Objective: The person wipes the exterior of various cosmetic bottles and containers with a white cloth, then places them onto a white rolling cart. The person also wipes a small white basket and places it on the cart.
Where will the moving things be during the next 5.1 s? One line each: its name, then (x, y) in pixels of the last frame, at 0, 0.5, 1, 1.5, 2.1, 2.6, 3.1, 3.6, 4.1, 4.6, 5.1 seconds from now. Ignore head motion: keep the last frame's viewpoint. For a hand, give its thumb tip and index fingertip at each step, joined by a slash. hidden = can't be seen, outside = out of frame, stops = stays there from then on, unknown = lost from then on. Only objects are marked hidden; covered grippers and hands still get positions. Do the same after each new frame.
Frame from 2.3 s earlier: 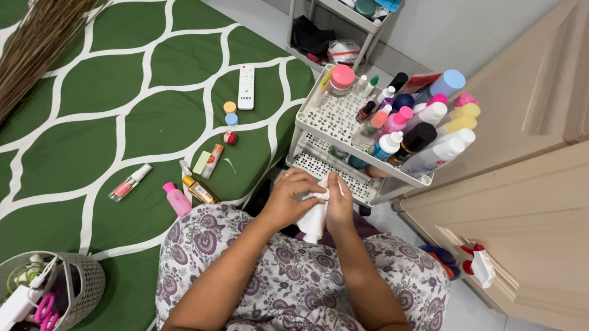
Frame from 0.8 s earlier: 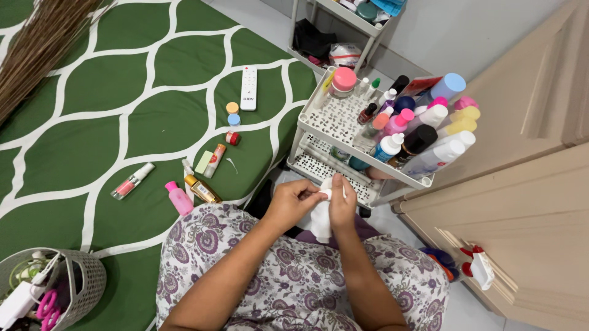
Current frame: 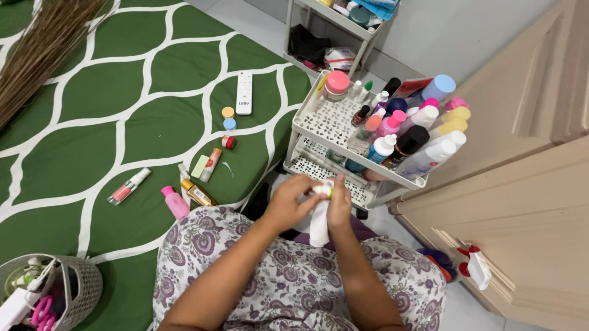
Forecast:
white cloth: (319, 219) (314, 213) (315, 217) (309, 209) (297, 203) (324, 182) (324, 200) (325, 211) (326, 208) (344, 182) (326, 181)
small green bottle with white cap: (327, 191) (337, 159) (348, 127) (359, 95) stops
small red jar: (228, 142) (228, 142) (228, 142) (228, 142) (239, 138) (304, 171) (328, 189) (327, 193) (331, 195) (322, 182) (318, 180)
left hand: (323, 197)/(319, 186) (370, 95)/(369, 87) (368, 87)/(363, 85) (329, 134)/(327, 130) (244, 144)/(232, 132) (304, 181)/(305, 162) (322, 196)/(324, 180) (329, 202)/(332, 180) (326, 205)/(333, 186) (323, 192)/(325, 173) (318, 189)/(315, 174)
right hand: (345, 177)/(324, 184) (334, 180)/(320, 191) (331, 181)/(313, 186) (324, 176)/(314, 178) (307, 188)/(306, 181) (335, 178)/(331, 168) (320, 187)/(324, 173) (339, 178)/(329, 183) (346, 177)/(332, 188) (351, 171)/(352, 162) (317, 181)/(320, 165)

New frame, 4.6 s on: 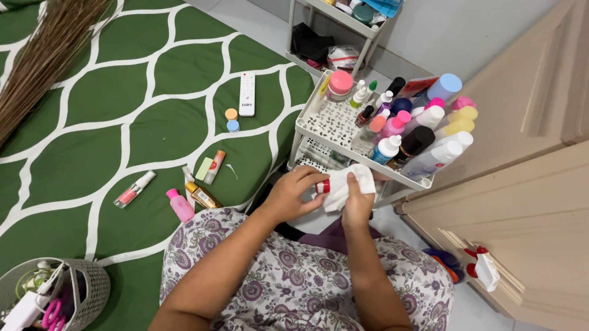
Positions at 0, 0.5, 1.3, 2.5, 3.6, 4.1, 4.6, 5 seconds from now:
white cloth: (346, 185) (327, 184) (325, 186) (330, 192) (327, 190) (323, 198) (319, 188) (309, 195)
small red jar: (323, 186) (319, 183) (312, 170) (322, 189) (316, 178) (317, 181) (307, 180) (314, 183)
left hand: (323, 197)/(326, 177) (319, 193)/(315, 178) (308, 177)/(309, 167) (315, 189)/(320, 185) (318, 190)/(312, 172) (317, 190)/(318, 161) (312, 190)/(312, 159) (310, 190)/(310, 156)
right hand: (353, 174)/(354, 165) (318, 185)/(321, 168) (319, 189)/(322, 175) (338, 180)/(347, 177) (327, 189)/(325, 176) (321, 189)/(323, 175) (324, 193)/(325, 176) (316, 199)/(313, 183)

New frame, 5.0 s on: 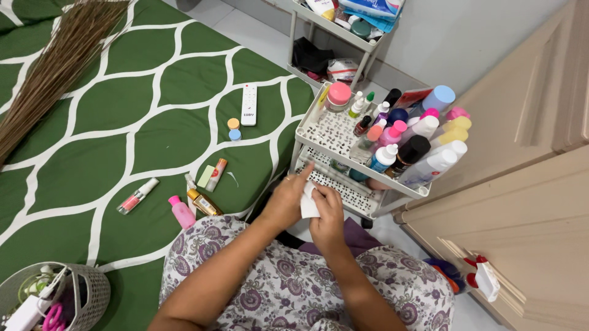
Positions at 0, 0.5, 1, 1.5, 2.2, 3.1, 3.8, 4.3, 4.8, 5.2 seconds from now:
white cloth: (309, 201) (329, 197) (324, 198) (302, 209) (303, 216) (296, 211) stops
small red jar: (314, 189) (323, 193) (305, 177) (332, 124) (358, 117) stops
yellow cosmetic tube: (321, 99) (321, 99) (321, 99) (321, 99) (321, 99) (326, 92) (330, 77) stops
left hand: (310, 196)/(310, 163) (325, 204)/(326, 182) (310, 184)/(307, 165) (339, 130)/(338, 111) (351, 125)/(353, 112) (333, 112)/(321, 94) (336, 85)/(328, 83) (337, 82)/(329, 82) (333, 93)/(325, 79) (276, 159)/(270, 148)
right hand: (316, 205)/(313, 189) (337, 190)/(328, 180) (341, 189)/(337, 180) (315, 193)/(311, 188) (312, 197)/(307, 187) (305, 197)/(299, 191) stops

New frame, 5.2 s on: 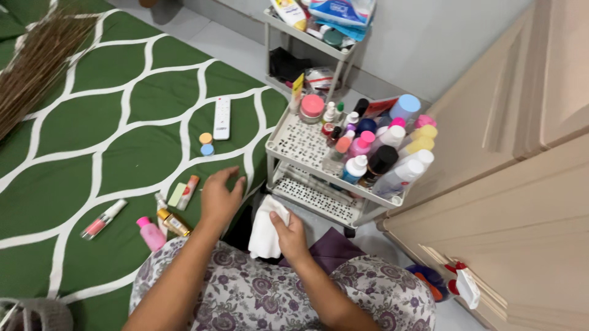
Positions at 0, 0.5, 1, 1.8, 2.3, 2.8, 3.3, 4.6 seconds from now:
white cloth: (266, 228) (269, 228) (270, 231) (275, 231) (279, 228) stops
white dental floss pick: (207, 194) (207, 194) (207, 194) (216, 177) (261, 195) (261, 194) (261, 198) (263, 200)
left hand: (243, 176)/(237, 166) (231, 189)/(229, 177) (199, 179)/(179, 189) (210, 184)/(208, 183) (256, 196)/(258, 194) (257, 199)/(260, 190) (255, 194)/(258, 190) (255, 192)/(256, 186)
right hand: (273, 214)/(269, 207) (274, 215)/(272, 211) (274, 216)/(272, 212) (280, 215)/(279, 209) (287, 212)/(284, 207) stops

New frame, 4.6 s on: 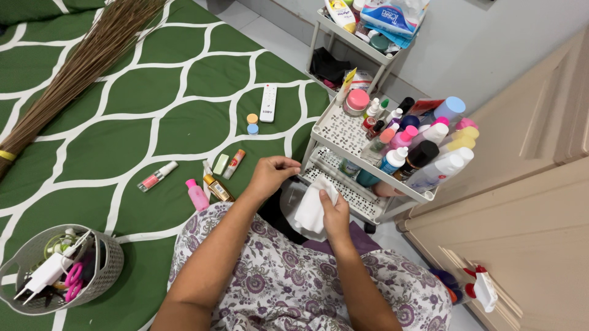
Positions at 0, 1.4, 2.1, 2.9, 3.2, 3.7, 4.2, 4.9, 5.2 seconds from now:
white cloth: (313, 206) (317, 203) (318, 203) (327, 206) (330, 211) (327, 208) (318, 189) (308, 190) (320, 184)
slim tube with orange cap: (234, 164) (234, 164) (274, 181) (319, 201) (325, 196) (306, 173) (308, 174) (313, 177) (309, 183)
left hand: (297, 169)/(298, 164) (287, 168)/(289, 162) (257, 150)/(251, 147) (321, 211)/(319, 204) (331, 210)/(331, 198) (308, 176)/(311, 176) (298, 174)/(310, 176) (297, 172)/(311, 177) (298, 173)/(312, 183)
right hand: (323, 191)/(320, 187) (327, 190)/(324, 186) (329, 190)/(325, 187) (327, 193)/(331, 195) (344, 188)/(332, 192) (343, 186)/(327, 194) (319, 193)/(327, 184) (311, 203)/(309, 184) (322, 197)/(324, 179)

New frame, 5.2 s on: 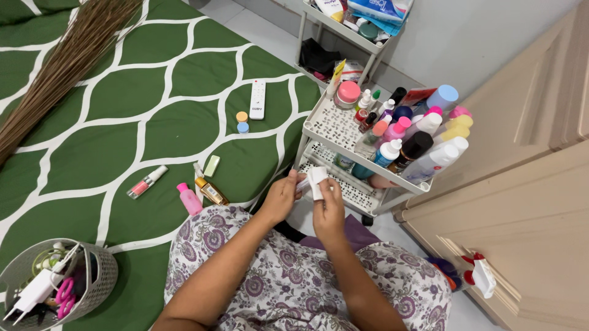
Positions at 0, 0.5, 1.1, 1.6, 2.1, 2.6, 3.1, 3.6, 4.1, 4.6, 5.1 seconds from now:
white cloth: (317, 182) (317, 204) (313, 201) (317, 203) (317, 205) (316, 205) (305, 206) (305, 205) (304, 204) (304, 204) (302, 214)
slim tube with orange cap: (305, 183) (302, 202) (299, 209) (302, 192) (302, 194) (308, 190) (341, 96) (377, 86) (388, 94) (389, 95) (400, 91)
left hand: (293, 171)/(308, 180) (298, 174)/(303, 206) (295, 174)/(298, 206) (319, 194)/(308, 189) (320, 199)/(310, 192) (305, 180)/(305, 175) (337, 98)/(332, 87) (388, 88)/(384, 77) (393, 95)/(392, 85) (392, 94)/(393, 84) (352, 142)/(353, 130)
right hand: (319, 195)/(320, 176) (320, 199)/(322, 183) (300, 201)/(298, 199) (308, 198)/(309, 201) (303, 203)/(306, 194) (297, 203)/(303, 193) (292, 202)/(297, 202) (293, 200)/(298, 201) (293, 199)/(296, 197) (294, 199)/(297, 197) (303, 192)/(299, 194)

